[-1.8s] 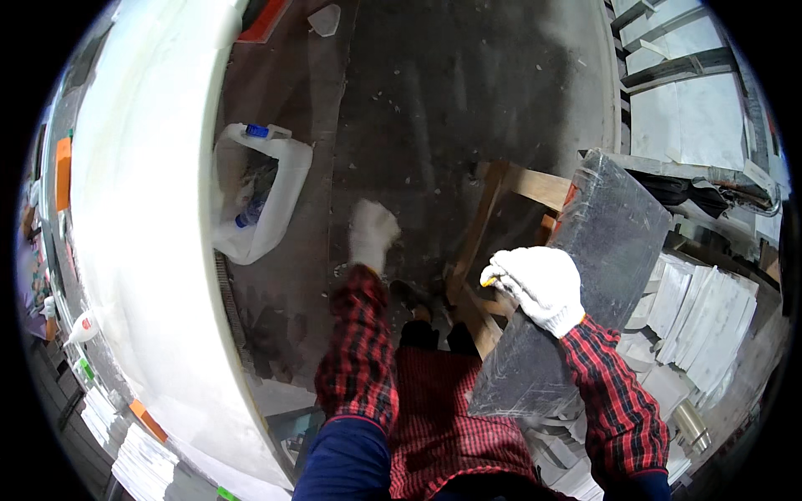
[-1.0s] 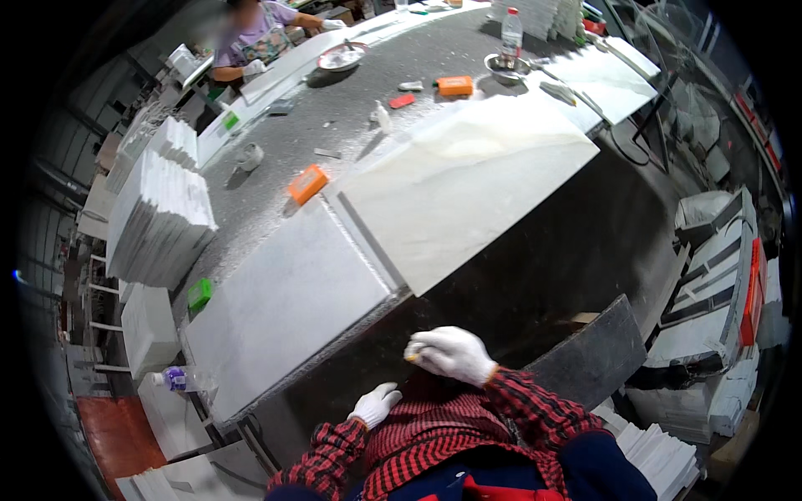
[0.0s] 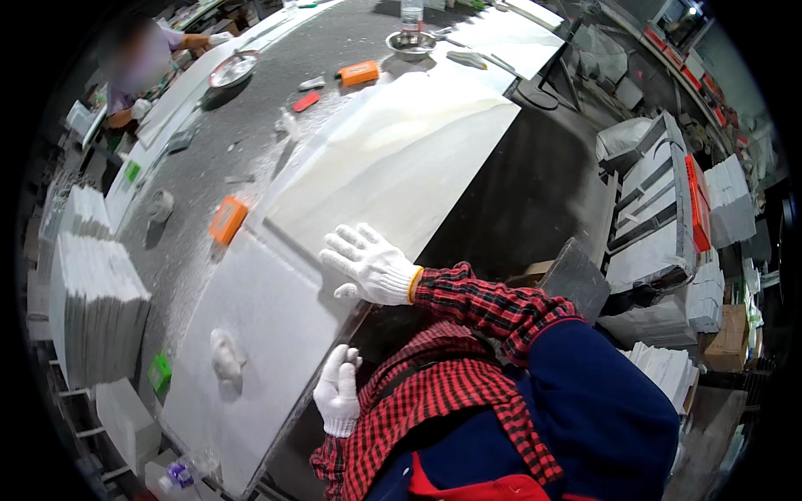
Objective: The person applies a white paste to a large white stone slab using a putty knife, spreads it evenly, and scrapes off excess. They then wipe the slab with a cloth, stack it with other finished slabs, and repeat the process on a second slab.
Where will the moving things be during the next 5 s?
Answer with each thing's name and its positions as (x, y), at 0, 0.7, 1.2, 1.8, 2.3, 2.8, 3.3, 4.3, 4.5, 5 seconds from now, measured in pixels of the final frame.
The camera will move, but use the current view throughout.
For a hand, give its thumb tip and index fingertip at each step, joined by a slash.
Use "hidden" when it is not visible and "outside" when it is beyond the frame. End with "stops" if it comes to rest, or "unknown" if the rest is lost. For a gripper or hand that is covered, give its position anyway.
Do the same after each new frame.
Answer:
large white stone slab with tan vein: (386, 170) (401, 155) (405, 152) (402, 159) (394, 166) (384, 177) (375, 188) (399, 157) stops
left hand: (345, 365)/(340, 347) (348, 287)/(323, 275) (350, 280)/(328, 271) (348, 280)/(327, 267) (349, 314)/(331, 309) (362, 313)/(362, 311) (348, 341)/(339, 344) (348, 291)/(330, 302) (367, 193)/(348, 186) (345, 156)/(325, 145)
right hand: (340, 292)/(328, 251) (479, 116)/(484, 93) (494, 102)/(496, 92) (485, 120)/(504, 107) (515, 123)/(521, 122) (501, 109)/(506, 104) (496, 121)/(502, 115) (472, 75)/(466, 63) (425, 65)/(425, 50) (436, 50)/(428, 51)

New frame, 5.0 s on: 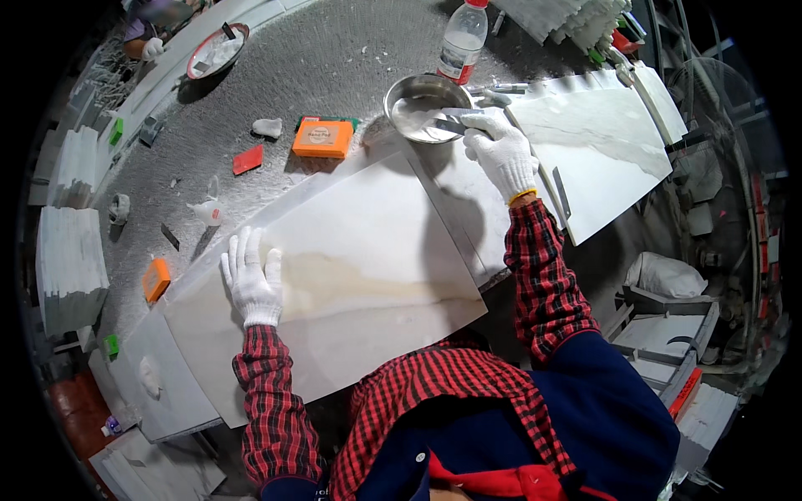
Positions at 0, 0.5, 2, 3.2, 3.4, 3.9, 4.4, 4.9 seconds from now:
flat metal putty blade: (451, 127) (446, 132) (392, 200) (502, 396) (492, 367) (496, 349) (499, 329) (503, 306)
left hand: (274, 254)/(255, 230) (272, 256)/(255, 232) (274, 252)/(257, 229) (261, 236)/(245, 215) (271, 245)/(255, 221) (275, 258)/(258, 233) (279, 261)/(259, 235) (254, 283)/(243, 266)
right hand: (471, 132)/(463, 122) (472, 134)/(464, 129) (423, 212)/(415, 198) (505, 401)/(505, 402) (498, 378)/(500, 379) (469, 357)/(472, 358) (498, 335)/(498, 337) (518, 311)/(515, 307)

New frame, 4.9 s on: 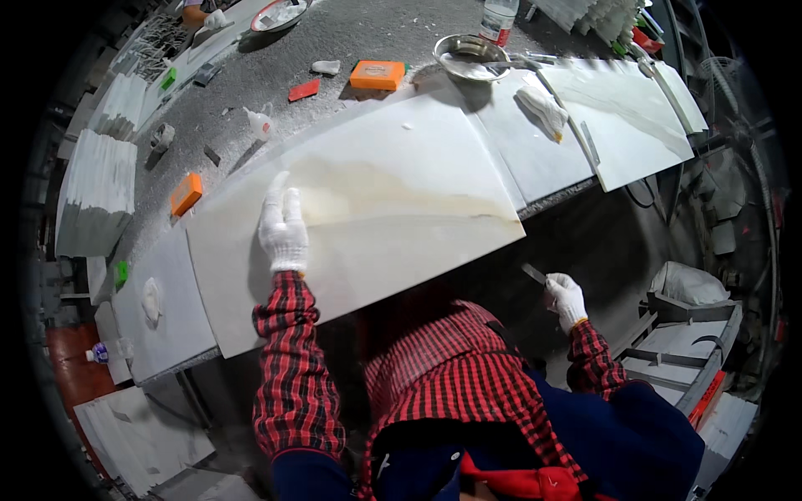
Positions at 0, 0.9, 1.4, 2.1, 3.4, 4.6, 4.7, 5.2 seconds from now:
flat metal putty blade: (535, 274) (483, 183) (424, 128) (466, 113) stops
small squeeze bottle with red label: (259, 124) (259, 124) (259, 124) (259, 124) (382, 170) (396, 159) stops
left hand: (292, 192)/(284, 177) (301, 281)/(283, 265) (298, 282)/(283, 268) (269, 186)/(242, 180) (379, 172)/(370, 168) (388, 161)/(381, 175) stops
right hand: (550, 279)/(547, 277) (502, 202)/(498, 184) (447, 135)/(436, 130) (486, 131)/(483, 116) (478, 131)/(476, 116) stops

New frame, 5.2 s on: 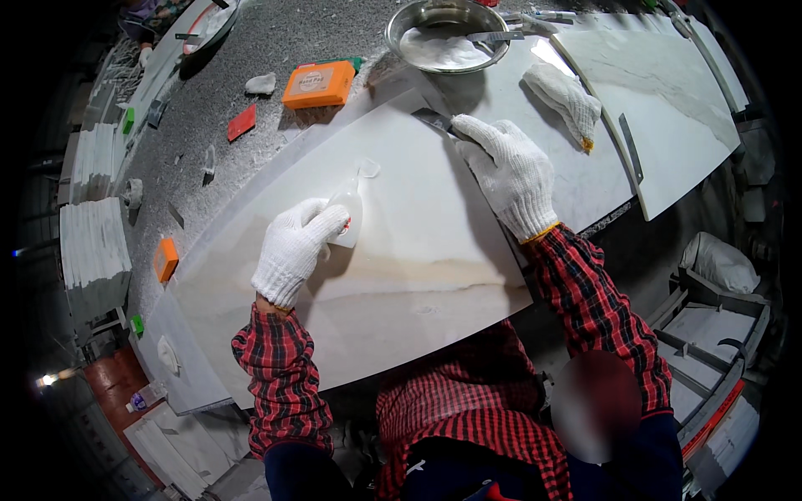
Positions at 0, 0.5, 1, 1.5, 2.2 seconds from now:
small squeeze bottle with red label: (345, 218) (238, 213) (202, 172) (208, 166) (208, 166)
left hand: (340, 210)/(341, 213) (236, 211)/(243, 198) (208, 175)/(204, 180) (215, 180)/(193, 179) (369, 215)/(360, 168)

